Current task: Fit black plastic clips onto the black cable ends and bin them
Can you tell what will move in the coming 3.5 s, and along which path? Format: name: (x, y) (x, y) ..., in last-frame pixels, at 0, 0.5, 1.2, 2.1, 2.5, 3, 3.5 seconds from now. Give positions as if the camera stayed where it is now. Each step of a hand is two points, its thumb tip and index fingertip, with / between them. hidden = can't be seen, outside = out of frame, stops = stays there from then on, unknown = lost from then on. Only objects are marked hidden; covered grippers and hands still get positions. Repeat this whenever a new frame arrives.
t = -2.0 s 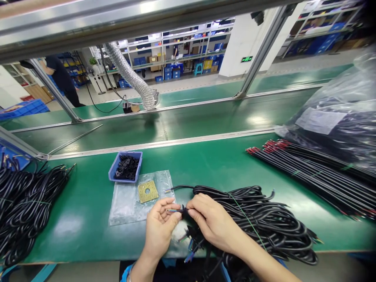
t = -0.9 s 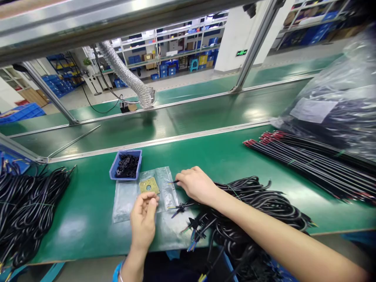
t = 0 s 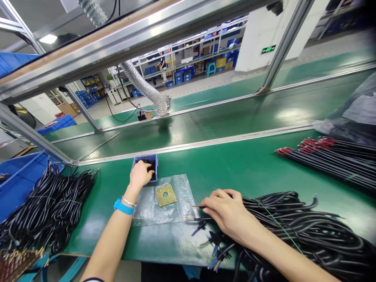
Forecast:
black cable: (206, 207) (210, 199) (209, 205) stops
small black plastic clip: hidden (148, 165) (173, 193) (200, 205) (199, 203) (204, 202) (205, 205)
left hand: (152, 169)/(152, 166) (149, 166)/(150, 165) (174, 195)/(174, 202) (202, 210)/(192, 200) (204, 208)/(199, 199) (207, 207)/(207, 201) (208, 210)/(208, 201)
right hand: (206, 206)/(204, 211) (210, 200)/(204, 201) (208, 205)/(204, 206) (206, 206)/(204, 208) (212, 203)/(207, 204) (210, 202)/(207, 207) (211, 204)/(210, 211)

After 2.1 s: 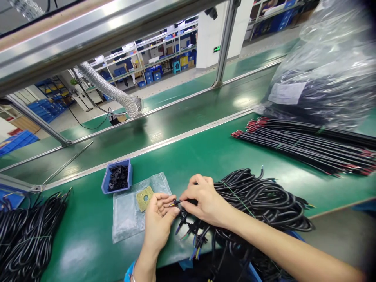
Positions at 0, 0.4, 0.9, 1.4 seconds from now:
left hand: (178, 207)/(169, 200) (180, 204)/(175, 196) (183, 202)/(182, 197) (184, 204)/(183, 196)

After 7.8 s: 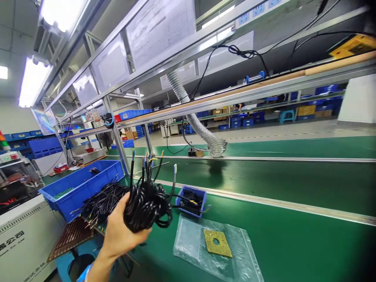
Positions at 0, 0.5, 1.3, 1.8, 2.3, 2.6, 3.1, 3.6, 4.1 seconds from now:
tied bundle of black cables: (147, 205) (357, 277) outside outside outside stops
black cable: hidden hidden (283, 264) (273, 267) outside outside outside outside outside
small black plastic clip: hidden hidden hidden hidden hidden hidden (201, 202) (222, 230) (233, 247)
left hand: (147, 223)/(137, 195) outside/(296, 249) (264, 267)/(259, 252) (268, 260)/(258, 254) (233, 274)/(235, 281) (190, 201)/(193, 201) (203, 204)/(205, 207) (217, 228)/(219, 231) (231, 243)/(231, 251)

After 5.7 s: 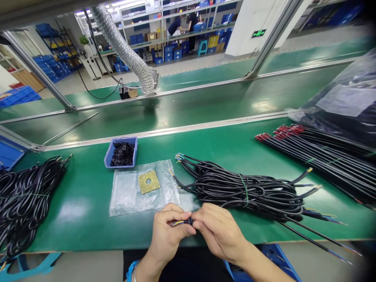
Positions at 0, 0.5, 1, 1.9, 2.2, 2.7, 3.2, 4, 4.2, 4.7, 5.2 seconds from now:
black cable: hidden hidden hidden (192, 200) (193, 207) (193, 213) (193, 219) (194, 209) (194, 206) stops
small black plastic clip: hidden hidden hidden hidden hidden (121, 148) (144, 172) (155, 183) (160, 190) (175, 200) (176, 201)
left hand: (199, 231)/(191, 218) (198, 227)/(192, 215) (188, 229)/(184, 215) (159, 209)/(164, 206) (127, 159)/(129, 158) (121, 151)/(124, 153) (148, 172)/(146, 167) (156, 186)/(157, 191) (160, 187)/(160, 194) (173, 195)/(169, 203) (176, 203)/(171, 207)
right hand: (198, 221)/(193, 224) (198, 218)/(192, 222) (200, 223)/(194, 225) (189, 200)/(183, 198) (195, 210)/(186, 206) (191, 208)/(197, 224) (192, 211)/(185, 207) (195, 207)/(188, 207) (193, 204)/(189, 205) stops

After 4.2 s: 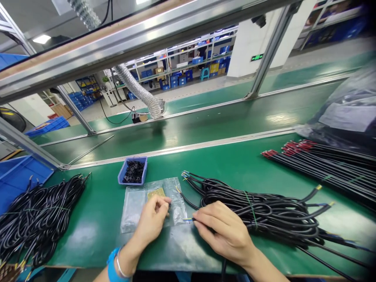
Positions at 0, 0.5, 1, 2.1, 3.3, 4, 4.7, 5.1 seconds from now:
black cable: (199, 220) (198, 220) (199, 221) (205, 225) (211, 234) hidden hidden hidden
black cable: hidden hidden hidden (193, 204) (193, 204) (187, 205) (188, 222) (196, 225)
small black plastic clip: (168, 204) (181, 214) (182, 215) (197, 226) (205, 234) hidden hidden hidden
small black plastic clip: hidden hidden hidden hidden hidden hidden (131, 171) (162, 192)
left hand: (168, 201)/(168, 209) (179, 208)/(176, 218) (182, 216)/(178, 222) (208, 234)/(198, 223) (203, 240)/(205, 235) outside/(237, 279) (131, 175)/(133, 173) (159, 196)/(162, 197)
right hand: (198, 218)/(193, 217) (197, 219)/(193, 218) (198, 219)/(193, 219) (206, 222)/(203, 225) (213, 232)/(205, 233) (193, 204)/(186, 208) (192, 225)/(183, 213) (193, 225)/(187, 215)

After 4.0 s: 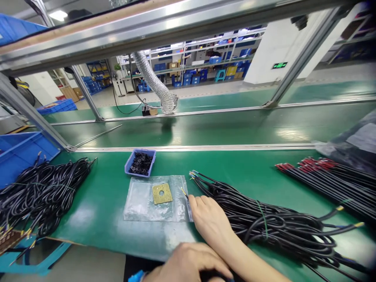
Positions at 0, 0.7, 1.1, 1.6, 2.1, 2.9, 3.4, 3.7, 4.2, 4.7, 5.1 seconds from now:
black cable: (193, 204) (195, 221) (203, 226) (208, 223) (204, 222) (206, 230) (200, 229) (200, 232) (204, 237) (205, 240) hidden
small black plastic clip: hidden (138, 162) (168, 188) (177, 204) (180, 209) (184, 219) (186, 222) (191, 229) (198, 235) (199, 238) hidden
left hand: outside (138, 166)/(140, 164) (164, 191)/(168, 192) (173, 197)/(174, 205) (183, 215)/(173, 213) (187, 228)/(179, 214) (188, 230)/(185, 216) (196, 236)/(191, 225) (209, 248)/(199, 233) (196, 246)/(195, 222) (217, 275)/(234, 268)
right hand: (199, 204)/(191, 207) (199, 224)/(190, 211) (200, 225)/(195, 214) (209, 225)/(202, 219) (208, 224)/(201, 220) (213, 235)/(205, 227) (204, 230)/(201, 228) (206, 233)/(201, 233) (205, 235)/(201, 240) (207, 241)/(202, 245) (218, 210)/(228, 180)

